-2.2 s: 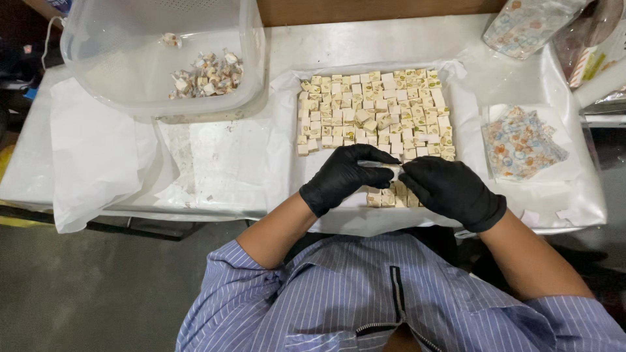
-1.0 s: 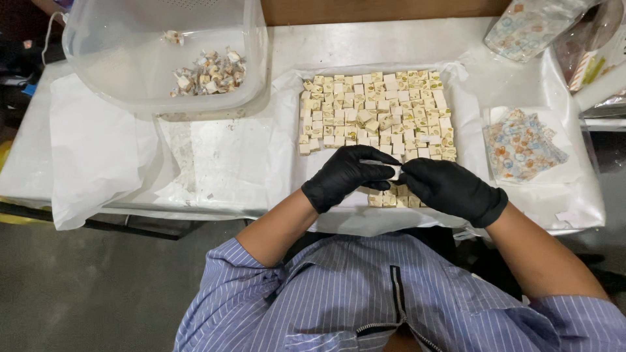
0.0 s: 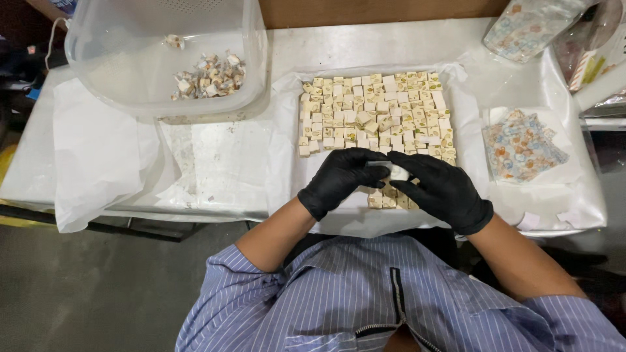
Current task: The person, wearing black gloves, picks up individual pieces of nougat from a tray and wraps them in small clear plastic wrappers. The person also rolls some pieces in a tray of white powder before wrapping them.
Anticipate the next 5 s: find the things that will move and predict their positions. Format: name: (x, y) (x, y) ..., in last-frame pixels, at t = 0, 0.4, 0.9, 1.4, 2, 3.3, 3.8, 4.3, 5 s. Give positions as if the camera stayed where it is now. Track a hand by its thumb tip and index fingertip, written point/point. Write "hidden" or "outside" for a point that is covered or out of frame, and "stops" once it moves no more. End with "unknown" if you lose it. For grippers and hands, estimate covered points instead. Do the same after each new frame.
nougat piece in clear wrapper: (398, 173) (402, 173) (406, 174) (400, 172) (405, 166) (396, 161) (406, 158) (397, 161) (390, 161)
left hand: (388, 170)/(386, 159) (392, 174)/(391, 160) (380, 177)/(395, 168) (390, 176)/(387, 162) (392, 180)/(395, 165) (380, 164)/(380, 157) (377, 159)/(380, 137) (377, 166)/(382, 160) (391, 169)/(385, 157)
right hand: (396, 182)/(390, 158) (398, 183)/(397, 163) (400, 180)/(400, 160) (398, 178)/(397, 163) (399, 175)/(404, 153) (392, 170)/(395, 147) (402, 165)/(409, 146) (396, 171)/(400, 148) (398, 171)/(399, 160)

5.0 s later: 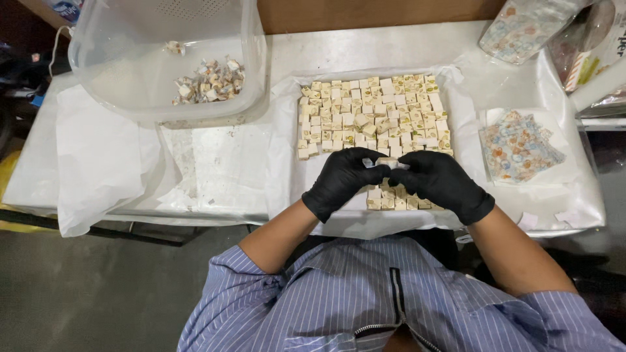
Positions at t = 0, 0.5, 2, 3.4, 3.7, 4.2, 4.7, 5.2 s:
nougat piece in clear wrapper: (387, 162) (385, 164) (228, 68) hidden hidden hidden hidden hidden
clear printed plastic wrapper: hidden hidden hidden (525, 142) (506, 148) (384, 185) (332, 161) (325, 157)
left hand: (389, 170)/(382, 159) (388, 169)/(382, 159) (234, 73)/(220, 55) (376, 176)/(384, 168) (387, 177)/(391, 171) (383, 188)/(376, 190) (331, 151)/(330, 159) (324, 149)/(317, 163)
right hand: (395, 172)/(397, 161) (399, 171)/(394, 164) (447, 178)/(443, 149) (507, 168)/(508, 161) (508, 181)/(516, 170) (397, 190)/(399, 183) (389, 158)/(392, 147) (362, 165)/(368, 148)

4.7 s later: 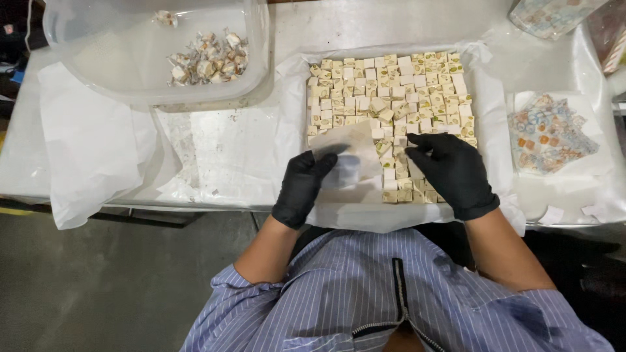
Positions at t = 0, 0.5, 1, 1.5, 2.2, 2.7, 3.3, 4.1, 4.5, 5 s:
clear printed plastic wrapper: (346, 158) (339, 153) (359, 160) (388, 169) (386, 170) (379, 165) (382, 170) (389, 162) (394, 147) (389, 152)
white nougat cube: hidden hidden (420, 149) (398, 171) (394, 176) (381, 166) (385, 171) (394, 172) (396, 159) (387, 164)
left hand: (345, 147)/(344, 155) (338, 145)/(330, 161) (363, 156)/(356, 170) (391, 166)/(389, 176) (403, 179)/(397, 170) (393, 168)/(386, 165) (394, 173)/(390, 166) (392, 181)/(391, 168) (400, 176)/(391, 162) (390, 169)/(376, 173)
right hand: (407, 152)/(411, 140) (374, 157)/(382, 139) (413, 157)/(417, 131) (389, 175)/(393, 153) (391, 182)/(415, 131) (389, 197)/(393, 168) (416, 180)/(404, 174) (402, 172)/(404, 164) (403, 162)/(408, 158) (401, 157)/(408, 150)

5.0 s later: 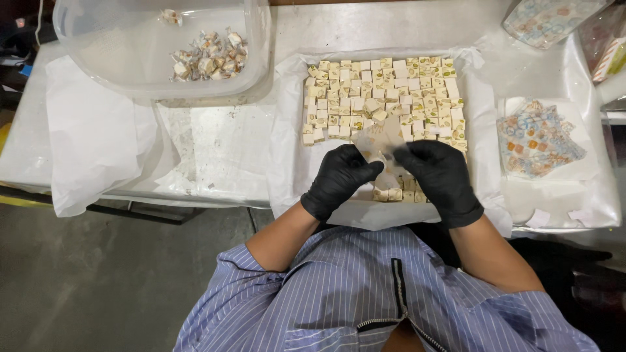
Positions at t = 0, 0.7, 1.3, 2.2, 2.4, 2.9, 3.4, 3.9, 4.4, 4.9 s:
clear printed plastic wrapper: (381, 149) (369, 146) (371, 149) (378, 156) (379, 160) (383, 159) (384, 158) (370, 154) (378, 159) (375, 156)
white nougat cube: (379, 160) hidden hidden (387, 160) stops
left hand: (382, 165)/(368, 169) (387, 156)/(375, 163) (390, 156)/(383, 157) (386, 150)/(376, 162) (390, 159)/(381, 163) (386, 147)/(380, 158) (387, 154)/(382, 157) (388, 156)/(384, 162) (394, 161)/(383, 165) (392, 156)/(386, 165)
right hand: (393, 154)/(400, 148) (382, 163)/(386, 157) (386, 166)/(382, 158) (407, 162)/(409, 149) (405, 170)/(402, 162) (422, 172)/(415, 170) (413, 166)/(421, 170) (404, 181)/(394, 165) (404, 161)/(413, 153) (404, 170)/(402, 151)

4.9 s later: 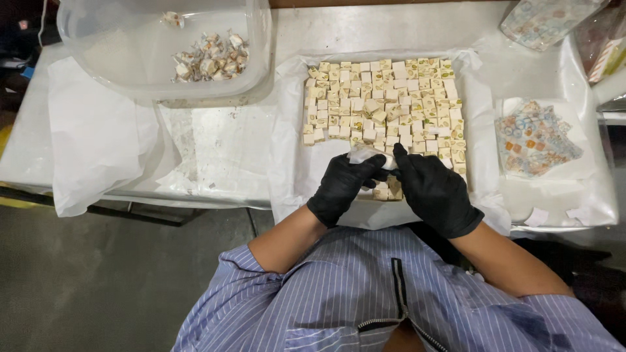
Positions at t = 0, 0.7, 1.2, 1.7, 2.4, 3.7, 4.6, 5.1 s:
clear printed plastic wrapper: (374, 156) (385, 164) (401, 172) (404, 176) (398, 157) (396, 157) (394, 160) (399, 167)
white nougat cube: (388, 161) (399, 168) (404, 172) (404, 176) (399, 157) (397, 157) (394, 160) (399, 167)
left hand: (391, 156)/(384, 165) (397, 170)/(389, 165) (388, 177)/(389, 162) (388, 186)/(391, 169) (388, 162)/(388, 147) (388, 165)/(391, 136) (394, 167)/(392, 155) (396, 172)/(405, 153)
right hand: (402, 170)/(400, 151) (391, 173)/(390, 154) (398, 176)/(401, 156) (401, 182)/(401, 163) (392, 162)/(393, 144) (390, 165)/(395, 143) (413, 165)/(407, 150) (414, 168)/(411, 161)

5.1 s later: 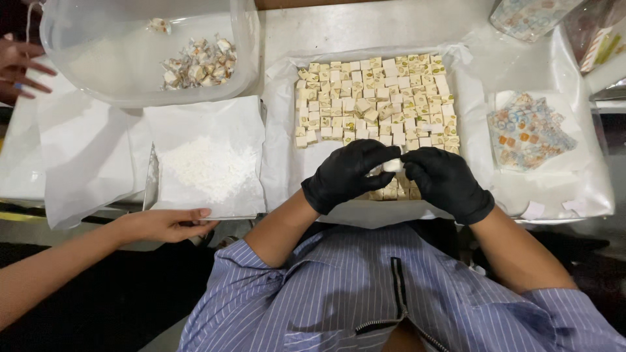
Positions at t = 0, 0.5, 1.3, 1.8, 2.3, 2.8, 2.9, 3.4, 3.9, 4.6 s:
clear printed plastic wrapper: (392, 165) (403, 160) (402, 154) (392, 160) (396, 164) (394, 159) (394, 158) (214, 73) hidden hidden
white nougat cube: (392, 165) (404, 160) (402, 154) (392, 160) (396, 164) (393, 159) (393, 158) (216, 71) hidden hidden
left hand: (389, 170)/(398, 151) (395, 168)/(392, 146) (394, 166)/(393, 140) (394, 169)/(396, 143) (392, 168)/(398, 148) (394, 167)/(395, 147) (395, 166)/(396, 146) (225, 80)/(203, 57) (203, 58)/(192, 56) (238, 170)/(209, 137)
right hand: (408, 166)/(405, 159) (398, 166)/(398, 148) (405, 163)/(411, 140) (406, 160)/(403, 148) (398, 168)/(398, 150) (417, 158)/(417, 143) (419, 157)/(421, 143) (394, 160)/(390, 145) (383, 165)/(378, 150) (276, 175)/(271, 163)

